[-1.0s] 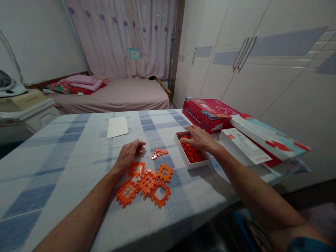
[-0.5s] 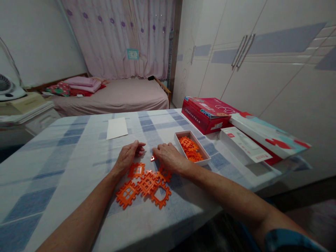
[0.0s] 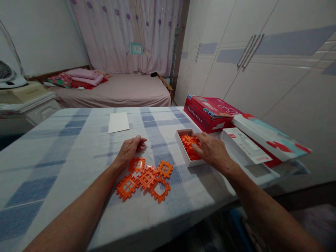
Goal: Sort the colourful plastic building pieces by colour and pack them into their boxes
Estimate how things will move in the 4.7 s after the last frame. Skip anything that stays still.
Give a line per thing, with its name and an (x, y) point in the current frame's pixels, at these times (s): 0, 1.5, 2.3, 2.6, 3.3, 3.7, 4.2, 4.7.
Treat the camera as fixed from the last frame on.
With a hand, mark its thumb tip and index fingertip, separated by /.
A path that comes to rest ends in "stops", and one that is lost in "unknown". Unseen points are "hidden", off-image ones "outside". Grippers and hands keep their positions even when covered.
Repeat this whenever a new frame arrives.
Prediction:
pair of orange window and round-hole pieces: (162, 180) (198, 142) hidden hidden hidden hidden hidden hidden
stacked orange lattice pieces: (148, 178) (148, 178) (148, 178) (145, 177) (192, 137) hidden hidden hidden
orange square frame piece: (138, 165) (138, 165) (138, 165) (138, 165) (138, 165) (138, 165) (136, 167) (128, 181)
left hand: (143, 135)/(147, 141) (144, 136)/(147, 142) (142, 135)/(146, 141) (140, 133)/(145, 140) (141, 134)/(145, 140) (140, 134)/(145, 140) (135, 131)/(142, 138) (127, 129)/(136, 134)
right hand: (193, 143)/(193, 138) (193, 149)/(192, 134) (166, 171)/(161, 161) (144, 183)/(148, 166) (188, 135)/(187, 130) (187, 136)/(183, 132) (137, 173)/(137, 164) (123, 192)/(131, 179)

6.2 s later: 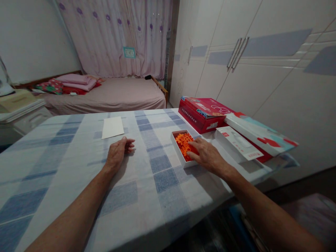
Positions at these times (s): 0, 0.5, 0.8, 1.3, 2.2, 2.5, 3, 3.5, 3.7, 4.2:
small white cardboard box: (186, 150) (186, 150) (186, 150) (186, 150) (186, 150) (186, 150) (186, 150) (186, 150) (188, 151) (193, 152)
white card lid with blue label: (113, 127) (113, 127) (113, 127) (113, 127) (113, 125) (107, 118) (187, 140) (185, 145) (187, 145) (193, 145)
left hand: (128, 137)/(134, 142) (129, 137)/(134, 142) (130, 137)/(134, 142) (110, 135)/(121, 135) (112, 141)/(111, 137) (116, 141)/(119, 141) (122, 146)/(124, 145) (170, 143)/(169, 141) (180, 144)/(174, 139) (189, 148)/(185, 139)
right hand: (189, 152)/(189, 149) (190, 139)/(186, 138) (193, 148)/(190, 149) (158, 143)/(154, 139) (119, 131)/(118, 131) (123, 122)/(123, 127) (198, 151)/(190, 143) (194, 161)/(195, 145) (196, 155)/(199, 143) (204, 157)/(203, 146)

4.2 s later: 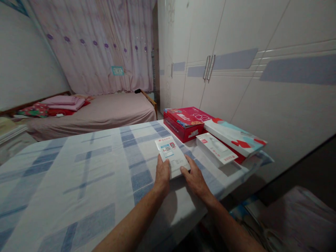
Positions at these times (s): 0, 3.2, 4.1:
small white cardboard box: (173, 162) (197, 159) (194, 157)
white card lid with blue label: (172, 155) (199, 152) (198, 152)
left hand: (168, 160)/(166, 151) (197, 162)/(192, 151) (132, 164)/(136, 166)
right hand: (183, 166)/(183, 155) (232, 166)/(239, 159) (135, 164)/(130, 162)

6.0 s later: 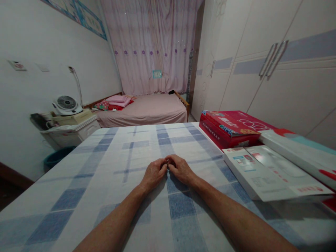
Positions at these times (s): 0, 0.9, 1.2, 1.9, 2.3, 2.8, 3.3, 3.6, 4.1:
small white cardboard box: (243, 177) (243, 177) (243, 177) (243, 177) (243, 177) (251, 174) (201, 165) (170, 157) (124, 159)
white card lid with blue label: (250, 172) (250, 172) (250, 172) (248, 171) (243, 191) (228, 183) (193, 173) (152, 166) (130, 142)
bunch of orange building pieces: hidden hidden hidden hidden (257, 170) (252, 173) (202, 162) (169, 156) (120, 157)
left hand: (166, 165)/(170, 167) (168, 165)/(170, 165) (168, 165)/(169, 164) (168, 165)/(169, 164) (167, 165)/(168, 164) (168, 166)/(169, 164) (171, 165)/(172, 164) (159, 153)/(166, 150) (104, 156)/(122, 152)
right hand: (171, 166)/(165, 162) (170, 166)/(165, 162) (175, 165)/(169, 159) (253, 187)/(254, 174) (272, 198)/(262, 187) (249, 195)/(250, 192) (210, 183)/(207, 183) (170, 173)/(169, 178) (145, 154)/(144, 153)

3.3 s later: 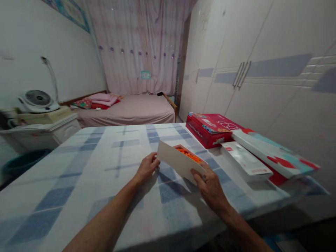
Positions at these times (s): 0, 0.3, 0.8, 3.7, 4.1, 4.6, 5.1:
small white cardboard box: (186, 157) (160, 151) (116, 156) (111, 135) stops
white card lid with blue label: (180, 162) (147, 158) (128, 136) (107, 129) stops
small white cardboard box: (246, 169) (246, 169) (246, 169) (246, 169) (246, 169) (236, 162) (215, 168)
white card lid with red markings: (245, 157) (245, 157) (245, 157) (245, 157) (245, 157) (239, 154) (224, 160)
bunch of orange building pieces: (187, 154) (159, 150) (112, 153) (67, 173) stops
left hand: (161, 158)/(162, 158) (151, 148)/(157, 146) (96, 152)/(115, 149) (116, 151)/(124, 152) (122, 151)/(127, 151) (126, 152)/(130, 153) (134, 153)/(136, 155)
right hand: (194, 169)/(192, 170) (161, 163)/(160, 167) (140, 146)/(138, 147) (115, 132)/(120, 130) (176, 149)/(178, 137) (241, 167)/(259, 159) (223, 173)/(236, 162)

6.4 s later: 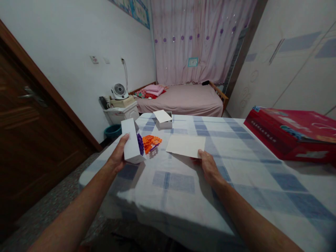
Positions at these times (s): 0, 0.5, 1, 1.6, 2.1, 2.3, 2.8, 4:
small white cardboard box: (132, 141) (137, 135) (142, 129) (138, 128) (184, 131) (189, 134) (191, 134) (187, 119)
white card lid with red markings: (186, 146) (187, 147) (199, 139) (196, 136) (188, 119) (187, 147) (179, 139) (194, 126)
bunch of purple building pieces: (141, 144) (157, 149) stops
right hand: (198, 149)/(194, 154) (196, 151)/(191, 158) (206, 145)/(200, 148) (202, 148)/(203, 144) (200, 142)/(193, 140) (204, 138)/(197, 139) (203, 138)/(202, 140) outside

